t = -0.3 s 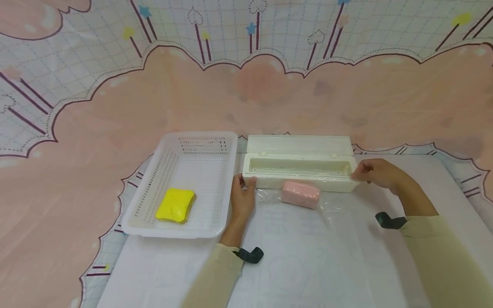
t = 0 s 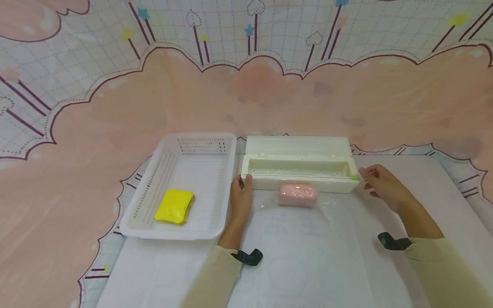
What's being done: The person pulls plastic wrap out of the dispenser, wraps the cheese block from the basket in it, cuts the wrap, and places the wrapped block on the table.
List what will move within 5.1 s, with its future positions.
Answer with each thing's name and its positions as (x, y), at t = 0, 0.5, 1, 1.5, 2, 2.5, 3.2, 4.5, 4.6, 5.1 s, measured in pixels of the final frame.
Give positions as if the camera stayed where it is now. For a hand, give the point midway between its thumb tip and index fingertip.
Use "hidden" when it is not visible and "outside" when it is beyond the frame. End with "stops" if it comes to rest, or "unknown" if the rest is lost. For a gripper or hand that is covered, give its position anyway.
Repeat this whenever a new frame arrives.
pink cheese block in plastic wrap: (297, 195) (300, 193) (299, 212) (303, 223) (303, 227) (298, 222) stops
left hand: (243, 174) (279, 185) (285, 197) (281, 217) (284, 226) (282, 220) (280, 220) (291, 244) (292, 240) (290, 232)
right hand: (353, 171) (311, 192) (303, 195) (309, 199) (311, 209) (304, 209) (302, 217) (303, 240) (303, 238) (300, 234)

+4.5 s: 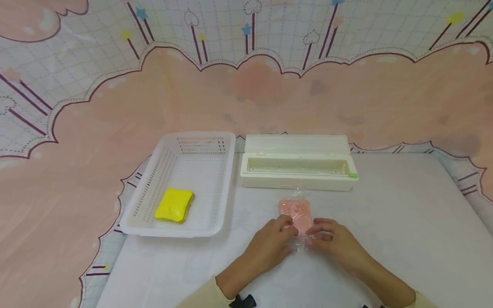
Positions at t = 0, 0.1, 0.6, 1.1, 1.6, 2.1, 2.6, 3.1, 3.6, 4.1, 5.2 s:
pink cheese block in plastic wrap: (296, 217) (295, 217) (297, 220) (297, 220) (296, 219) (296, 220) (293, 219) (293, 221) (293, 222) (293, 229) (293, 228)
left hand: (290, 242) (291, 238) (288, 231) (287, 225) (287, 239) (284, 237) (287, 229) (293, 228) (294, 225) (288, 223) (286, 225)
right hand: (301, 238) (301, 236) (299, 232) (296, 226) (300, 234) (301, 231) (307, 225) (308, 223) (307, 225) (301, 231) (301, 236)

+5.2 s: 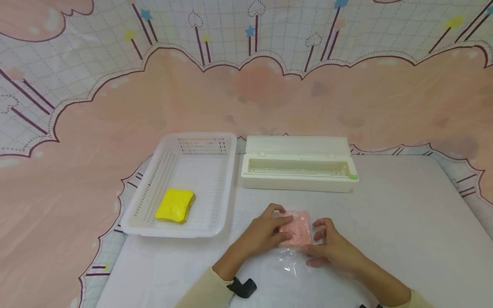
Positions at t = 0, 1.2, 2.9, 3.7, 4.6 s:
pink cheese block in plastic wrap: (294, 229) (297, 227) (299, 228) (296, 233) (304, 239)
left hand: (287, 226) (288, 231) (287, 239) (283, 244) (291, 229)
right hand: (302, 237) (297, 249) (302, 243) (297, 233) (305, 226)

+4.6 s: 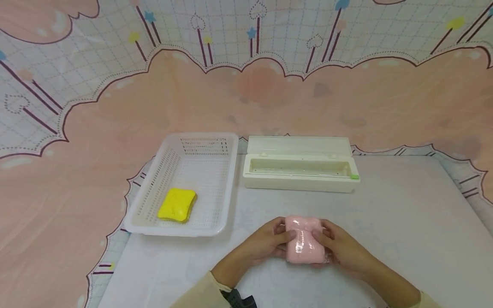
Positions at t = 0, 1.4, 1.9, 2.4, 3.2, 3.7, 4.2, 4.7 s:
pink cheese block in plastic wrap: (304, 240) (370, 213) (389, 202) (390, 203) (381, 205) (380, 206) (394, 208) (394, 208)
left hand: (292, 229) (341, 205) (367, 206) (368, 206) (365, 211) (362, 213) (322, 200) (275, 171)
right hand: (305, 226) (370, 202) (392, 198) (390, 194) (372, 198) (373, 196) (360, 179) (319, 173)

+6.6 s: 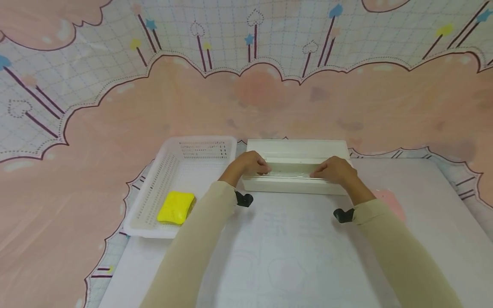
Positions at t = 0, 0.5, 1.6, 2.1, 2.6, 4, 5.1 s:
clear plastic wrap sheet: (291, 174) (294, 172) (295, 170) (295, 170) (294, 167) stops
right hand: (307, 174) (309, 169) (311, 164) (311, 163) (311, 167) (319, 163) (323, 161)

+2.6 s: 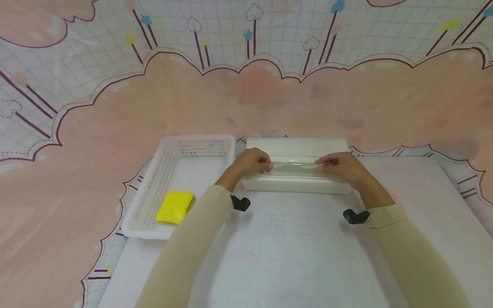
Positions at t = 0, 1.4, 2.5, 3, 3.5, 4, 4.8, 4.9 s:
clear plastic wrap sheet: (294, 166) (298, 162) (297, 164) (298, 165) (300, 160) (302, 158) stops
left hand: (266, 168) (264, 161) (259, 166) (255, 162) (254, 156) stops
right hand: (312, 166) (320, 162) (324, 160) (331, 167) (337, 161) (342, 157) (352, 156) (354, 156)

